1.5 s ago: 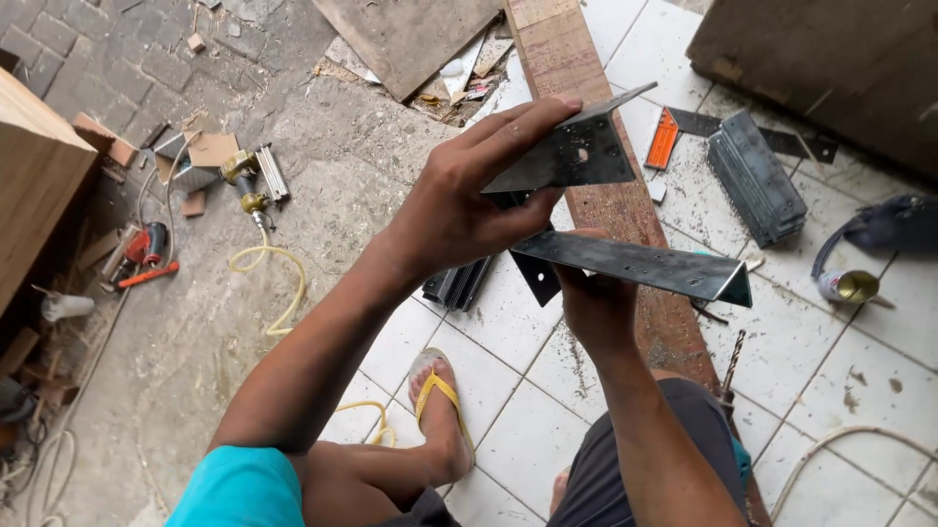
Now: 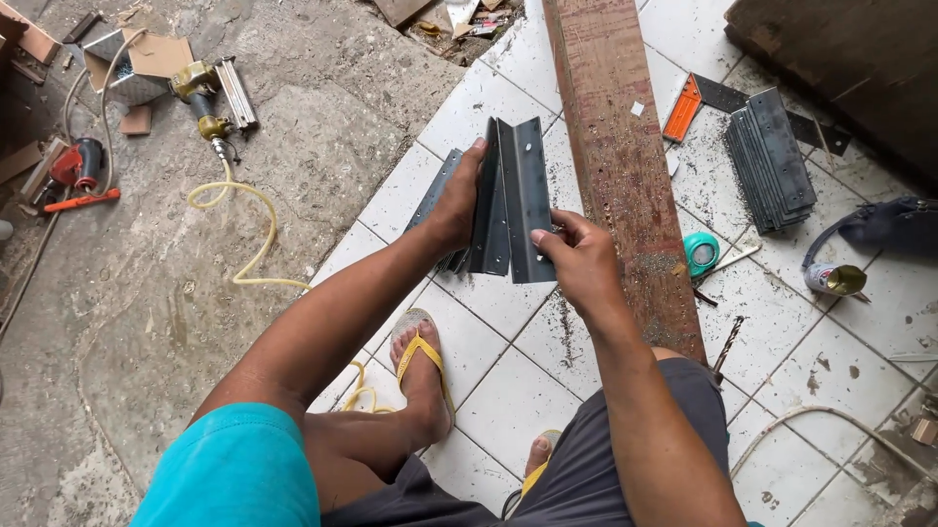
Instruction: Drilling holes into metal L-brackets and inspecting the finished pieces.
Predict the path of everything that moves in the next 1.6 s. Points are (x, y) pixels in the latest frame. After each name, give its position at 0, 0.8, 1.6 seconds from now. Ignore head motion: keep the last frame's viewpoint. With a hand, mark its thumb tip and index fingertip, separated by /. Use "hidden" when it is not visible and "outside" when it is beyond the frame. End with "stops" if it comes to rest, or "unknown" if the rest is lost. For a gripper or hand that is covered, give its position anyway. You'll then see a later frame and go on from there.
dark metal L-bracket: (490, 198) (451, 192) (607, 222)
dark metal L-bracket: (529, 201) (650, 201) (775, 238)
left hand: (497, 140)/(517, 167) (459, 200)/(438, 175) (708, 270)/(736, 188)
right hand: (536, 232)/(541, 214) (672, 231)/(678, 214) (707, 185)/(639, 153)

